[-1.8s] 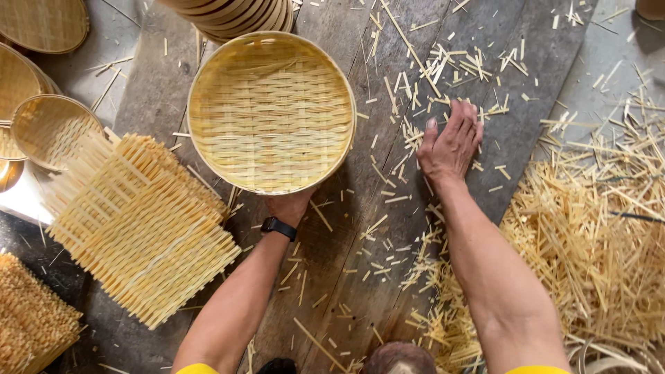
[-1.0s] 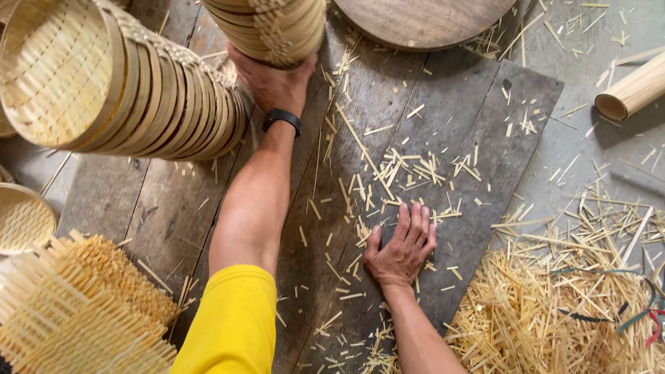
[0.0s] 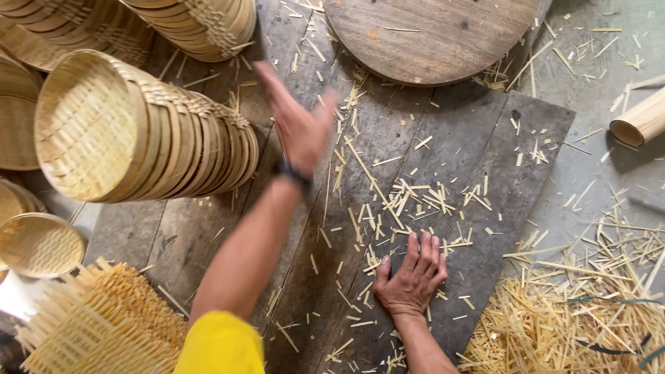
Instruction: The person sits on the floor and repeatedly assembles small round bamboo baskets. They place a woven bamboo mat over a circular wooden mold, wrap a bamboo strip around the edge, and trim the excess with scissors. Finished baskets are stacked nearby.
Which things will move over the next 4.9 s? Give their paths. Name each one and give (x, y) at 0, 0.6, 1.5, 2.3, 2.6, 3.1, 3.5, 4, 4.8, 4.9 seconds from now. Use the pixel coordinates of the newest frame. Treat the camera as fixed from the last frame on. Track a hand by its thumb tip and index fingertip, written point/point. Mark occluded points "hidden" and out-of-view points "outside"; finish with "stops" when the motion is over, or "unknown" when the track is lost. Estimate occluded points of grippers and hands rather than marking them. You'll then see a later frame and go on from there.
woven bamboo mat (basket body): (88, 332) (88, 332) (88, 332) (88, 332) (88, 332) (115, 314) outside outside outside outside
left hand: (317, 85)/(236, 66) (201, 175)/(169, 141) (124, 320)/(68, 293) outside outside outside outside outside outside outside
right hand: (386, 261)/(416, 232) (382, 258)/(410, 232) (377, 253)/(404, 230) outside outside outside outside outside outside outside

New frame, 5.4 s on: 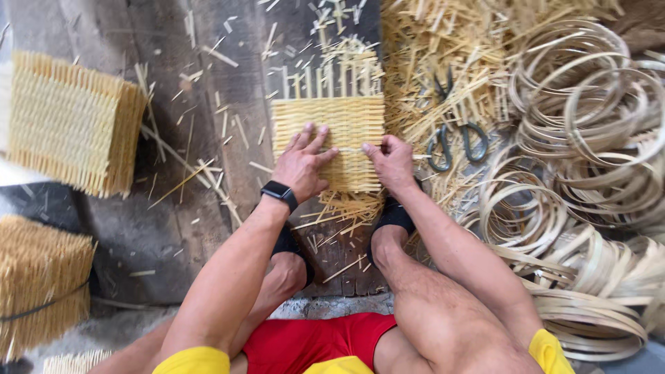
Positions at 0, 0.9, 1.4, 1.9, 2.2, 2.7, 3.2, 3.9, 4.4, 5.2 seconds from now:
bamboo strip ring: hidden outside outside (353, 264) (341, 230) (347, 166) (331, 155) (330, 144) stops
left hand: (323, 185)/(337, 150) (345, 157)/(335, 112) (405, 197)/(410, 161) (300, 128)/(325, 197) (277, 125)/(298, 177) (296, 109)/(296, 126) (285, 111)/(285, 121) (292, 137)/(287, 131) (292, 137)/(288, 133) (301, 115)/(298, 109)
right hand: (363, 146)/(367, 145) outside outside (320, 199)/(329, 185) (293, 179)/(306, 173) (406, 116)/(381, 133) (381, 134)/(376, 129) (367, 137)/(369, 130) (367, 137)/(369, 130) (327, 165)/(340, 108)

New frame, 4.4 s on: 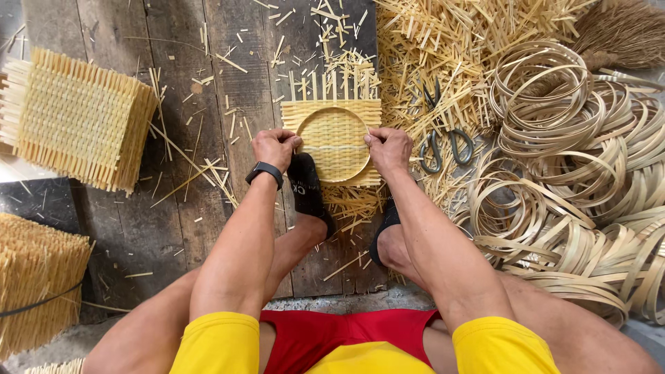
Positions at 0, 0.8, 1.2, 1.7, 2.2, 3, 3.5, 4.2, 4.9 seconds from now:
round wooden mold: hidden hidden hidden hidden hidden hidden (342, 142) (350, 119) (346, 132)
woven bamboo mat (basket body): (332, 142) (331, 141) (347, 131) (347, 132) (347, 130) (337, 143) (342, 151) (344, 124) (342, 132)
metal scissors: (442, 133) (442, 133) (442, 133) (442, 133) (442, 133) (442, 133) (442, 133) (462, 100) (404, 155)
left hand: (297, 138)/(294, 135) (308, 116)/(305, 112) (329, 111)/(330, 106) (330, 113)/(330, 106) (329, 110)/(329, 106) (331, 107)/(323, 113) (327, 170)/(336, 164) (355, 145)/(339, 100) (364, 152)/(346, 116)
right hand: (368, 139)/(369, 133) (334, 161)/(347, 108) (324, 177)/(318, 124) (317, 176)/(315, 137) (318, 169)/(313, 136) (353, 95)/(353, 113) (455, 158)/(463, 158) (445, 131)/(443, 129) (391, 164)/(406, 177)

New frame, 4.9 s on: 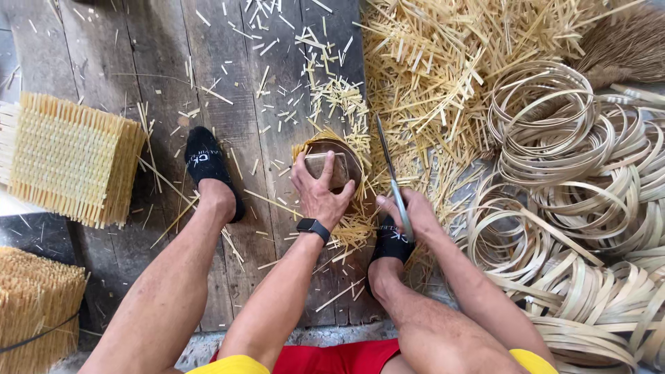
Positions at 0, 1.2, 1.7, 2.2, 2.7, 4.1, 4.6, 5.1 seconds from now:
round wooden mold: (332, 166) (345, 184) (345, 178) (346, 183) (342, 186) (343, 186) (346, 194) (336, 194)
woven bamboo mat (basket body): (328, 166) (339, 184) (339, 179) (341, 182) (339, 184) (337, 186) (341, 192) (336, 193)
metal scissors: (395, 187) (401, 172) (406, 172) (401, 170) (394, 168) (384, 172) (385, 175) (425, 144)
left hand: (352, 185)/(332, 151) (350, 208)/(362, 178) (350, 203)/(338, 157) (336, 209)/(351, 163) (360, 205)/(326, 159) (334, 210)/(350, 162) (327, 213)/(364, 181) (320, 158)/(315, 161)
right hand: (380, 198)/(397, 209) (416, 168)/(423, 167) (418, 170)/(428, 168) (417, 175)/(427, 167) (415, 169)/(423, 167) (413, 174)/(416, 168) (408, 177)/(419, 174) (419, 173)/(431, 161)

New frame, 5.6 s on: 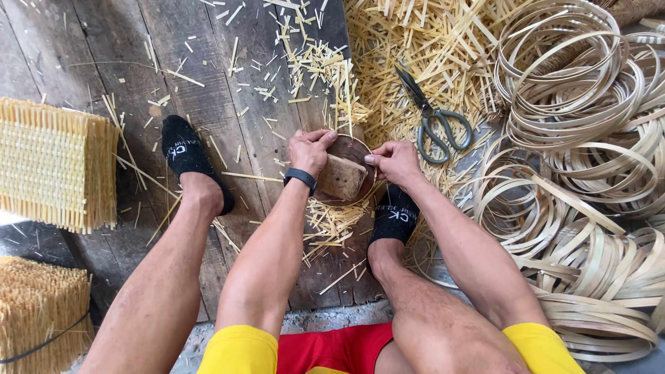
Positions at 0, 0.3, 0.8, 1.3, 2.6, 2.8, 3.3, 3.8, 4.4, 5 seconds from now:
round wooden mold: (342, 173) (338, 169) (341, 162) (341, 156) (370, 189) (371, 184) (371, 183) (334, 130) (321, 125) (323, 131)
woven bamboo mat (basket body): (342, 171) (338, 168) (341, 164) (340, 158) (294, 136) (248, 71) outside (169, 6) stops
square woven bamboo mat: (44, 164) (44, 164) (44, 164) (44, 164) (44, 164) (44, 164) (44, 164) (35, 138) (52, 136) outside
left hand: (333, 133)/(327, 129) (303, 159)/(299, 158) (312, 174)/(314, 172) (328, 185)/(329, 181) (329, 167)/(326, 148) (259, 124)/(267, 109) (205, 51)/(198, 30) (100, 148)/(43, 140) (130, 174)/(125, 171) (2, 119)/(17, 122)
right hand: (367, 158)/(372, 158) (370, 168)/(377, 167) (372, 168)/(372, 166) (371, 169)/(371, 168) (387, 201)/(379, 173) (388, 195)/(379, 169) (383, 194)/(383, 166) (362, 147)/(361, 132) (351, 129)/(364, 121) (351, 147)/(348, 136)

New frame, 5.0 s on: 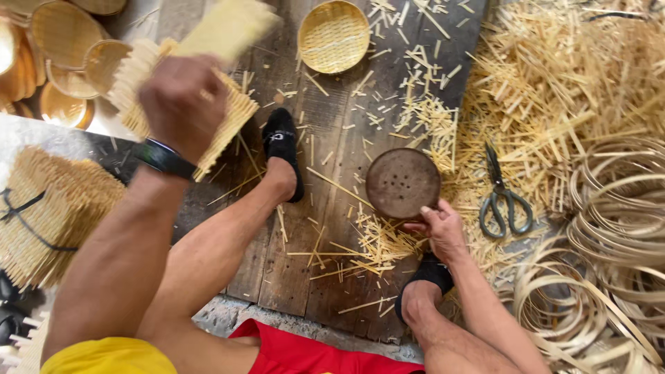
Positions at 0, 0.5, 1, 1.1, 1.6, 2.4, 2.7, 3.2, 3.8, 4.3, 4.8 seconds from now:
square woven bamboo mat: (229, 31) (410, 194) (398, 195) (398, 194) (393, 194) (392, 197) (411, 209) stops
bamboo strip ring: hidden hidden hidden hidden hidden outside (573, 224) (500, 260) (472, 288) (461, 287) (461, 233)
left hand: (211, 83)/(217, 89) (386, 224)/(388, 200) (360, 190)/(356, 180) (361, 191)/(352, 174) (375, 226)/(402, 205) (377, 238)/(402, 206) (462, 219)/(466, 199) (444, 236)/(459, 220) (474, 221)/(469, 226) (432, 175)/(433, 232) (415, 167)/(420, 189)
right hand: (424, 206)/(421, 195) (432, 209)/(439, 200) (428, 207)/(442, 198) (428, 208)/(444, 198) (423, 210)/(444, 200) outside (630, 304)/(625, 300) (507, 246)/(555, 223) (482, 248)/(485, 232) (456, 232)/(452, 222) (546, 218)/(506, 219)

